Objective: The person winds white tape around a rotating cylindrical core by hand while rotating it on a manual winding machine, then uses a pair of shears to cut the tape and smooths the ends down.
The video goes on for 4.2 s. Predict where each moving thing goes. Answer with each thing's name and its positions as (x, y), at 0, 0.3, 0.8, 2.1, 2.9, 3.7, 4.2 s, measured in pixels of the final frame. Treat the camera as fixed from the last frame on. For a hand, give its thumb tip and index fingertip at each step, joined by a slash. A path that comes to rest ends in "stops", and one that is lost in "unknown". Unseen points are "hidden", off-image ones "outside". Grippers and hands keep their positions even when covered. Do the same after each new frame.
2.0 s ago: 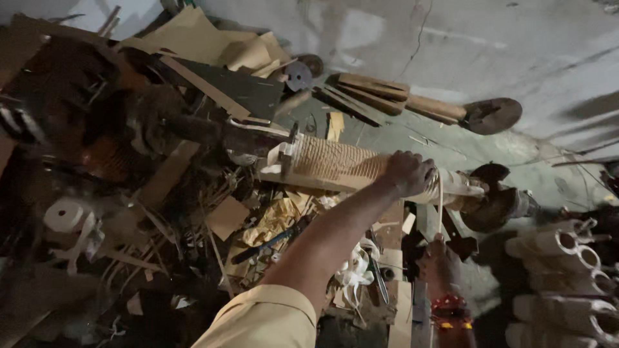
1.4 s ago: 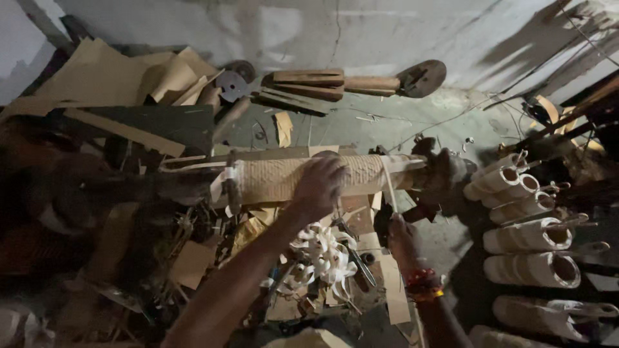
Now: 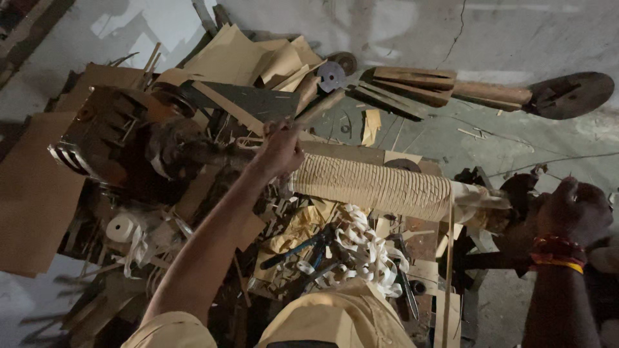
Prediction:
left hand: (295, 151)/(303, 125) (303, 153)/(310, 121) (309, 153)/(311, 128) (324, 161)/(327, 133) (335, 159)/(339, 135) (341, 165)/(346, 141) (344, 166)/(350, 137)
right hand: (569, 192)/(571, 194) (572, 197)/(568, 198) (575, 201)/(570, 199) (574, 203)/(566, 205) stops

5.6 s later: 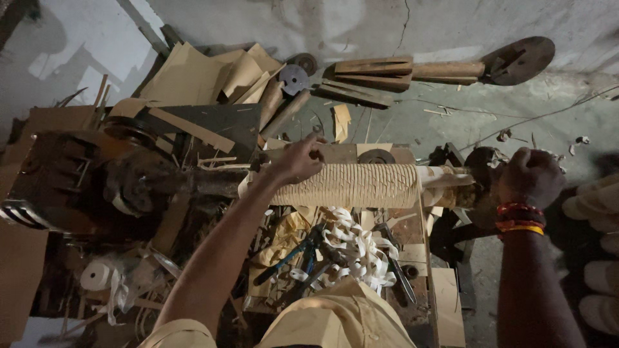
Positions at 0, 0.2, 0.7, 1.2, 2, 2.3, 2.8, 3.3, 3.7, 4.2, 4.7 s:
left hand: (322, 165)/(322, 140) (326, 162)/(324, 140) (331, 165)/(331, 140) (336, 166)/(333, 140) (345, 164)/(345, 141) (349, 164)/(344, 141) (354, 163)/(351, 142) (359, 163)/(355, 142) (362, 164)/(358, 143) (367, 163)/(362, 147) (369, 163)/(369, 147)

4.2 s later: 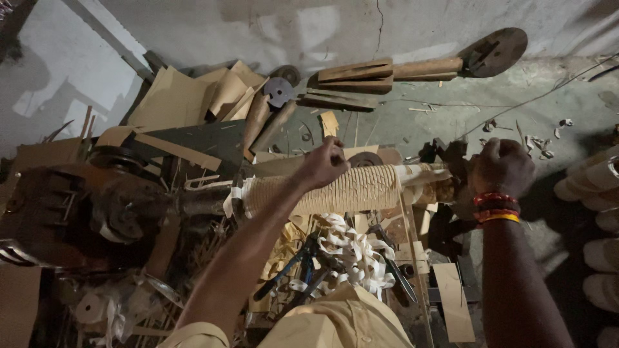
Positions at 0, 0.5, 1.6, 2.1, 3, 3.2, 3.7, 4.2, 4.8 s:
left hand: (347, 167)/(341, 152) (349, 167)/(347, 151) (362, 172)/(358, 148) (369, 167)/(363, 148) (374, 165)/(369, 144) (378, 165)/(376, 145) (384, 167)/(377, 146) (385, 159)/(381, 143) (387, 161)/(390, 146)

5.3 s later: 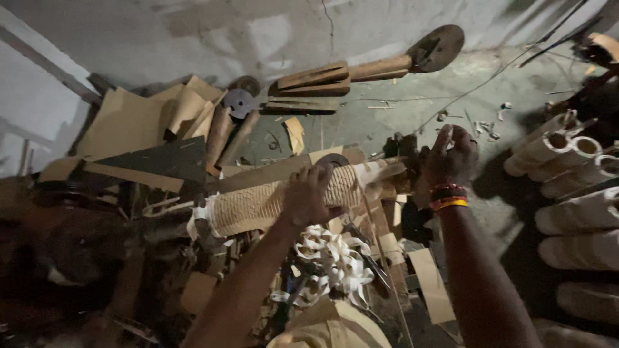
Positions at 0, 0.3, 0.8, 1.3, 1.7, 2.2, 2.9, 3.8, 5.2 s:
tape-wound cylindrical core on spindle: (283, 201) (280, 198) (283, 202) (315, 198) (272, 200) (281, 197) (281, 190) (323, 185) (282, 192)
long white tape strand: (376, 237) (376, 237) (389, 244) (413, 242) (368, 237) (370, 218) (367, 196) (401, 200) (371, 193)
left hand: (345, 204)/(329, 165) (340, 213)/(331, 161) (337, 217)/(329, 165) (355, 213)/(353, 166) (329, 218)/(311, 166) (338, 212)/(320, 165) (337, 202)/(326, 156) (363, 197)/(364, 157) (340, 206)/(322, 158)
right hand: (445, 128)/(447, 130) (423, 228)/(421, 228) (409, 300)/(405, 316) (416, 288)/(409, 303) (388, 281)/(385, 295) (385, 249)/(384, 262) (375, 210)/(377, 215) (410, 220)/(402, 232) (382, 210)/(382, 230)

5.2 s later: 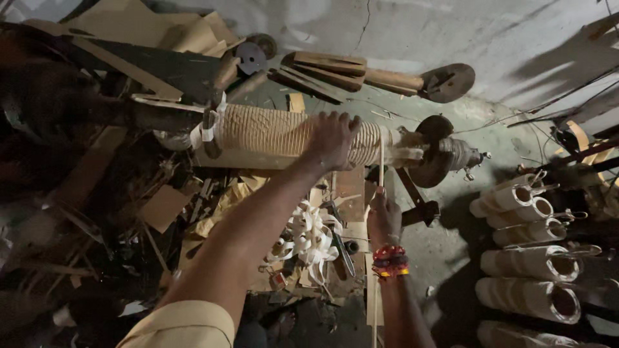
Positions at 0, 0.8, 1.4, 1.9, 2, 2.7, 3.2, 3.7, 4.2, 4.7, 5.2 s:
long white tape strand: (382, 168) (381, 171) (378, 167) (377, 159) (376, 154) (388, 162) (385, 160) (380, 156) (384, 158) (383, 159) (387, 178)
left hand: (350, 169)/(354, 117) (357, 169)/(356, 121) (353, 168)/(363, 120) (353, 170)/(365, 120) (354, 170)/(364, 119) (368, 169)/(391, 133) (360, 167)/(377, 121) (354, 159)/(373, 123) (361, 168)/(377, 120) (361, 174)/(368, 131) (362, 175)/(370, 134)
right hand: (381, 191)/(373, 210) (379, 203)/(372, 200) (376, 192)/(365, 211) (372, 180)/(367, 194) (372, 174)/(365, 186) (385, 185)/(380, 197) (382, 182)/(380, 190) (380, 178)/(377, 193) (382, 183)/(380, 193) (381, 174)/(378, 189) (386, 205)/(380, 219)

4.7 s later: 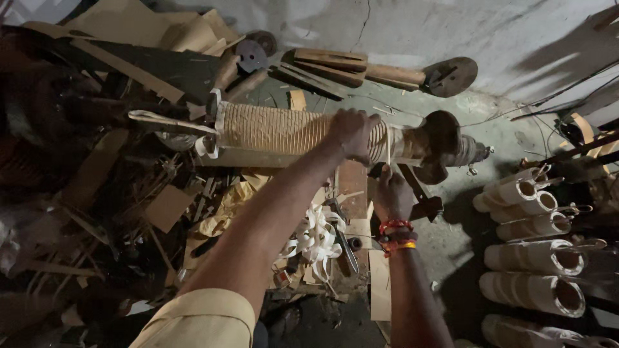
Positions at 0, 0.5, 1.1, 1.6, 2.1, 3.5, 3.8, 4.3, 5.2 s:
tape-wound cylindrical core on spindle: (306, 133) (307, 134) (308, 137) (303, 138) (303, 141) (282, 131) stops
long white tape strand: (389, 151) (393, 170) (395, 206) (383, 195) (393, 203) (349, 195) (349, 195) (349, 195) (392, 220)
left hand: (366, 166)/(372, 122) (368, 168)/(374, 125) (375, 180)/(394, 117) (380, 174)/(392, 122) (374, 162)/(376, 130) (225, 234)/(219, 205) (131, 297)/(112, 280) (154, 272)/(157, 273) (211, 263)/(215, 254)
right hand: (387, 165)/(385, 181) (393, 197)/(387, 212) (398, 280)/(383, 290) (420, 258)/(399, 247) (400, 260)/(388, 260) (346, 283)/(349, 277) (260, 242)/(267, 216) (183, 248)/(187, 229) (380, 288)/(381, 285)

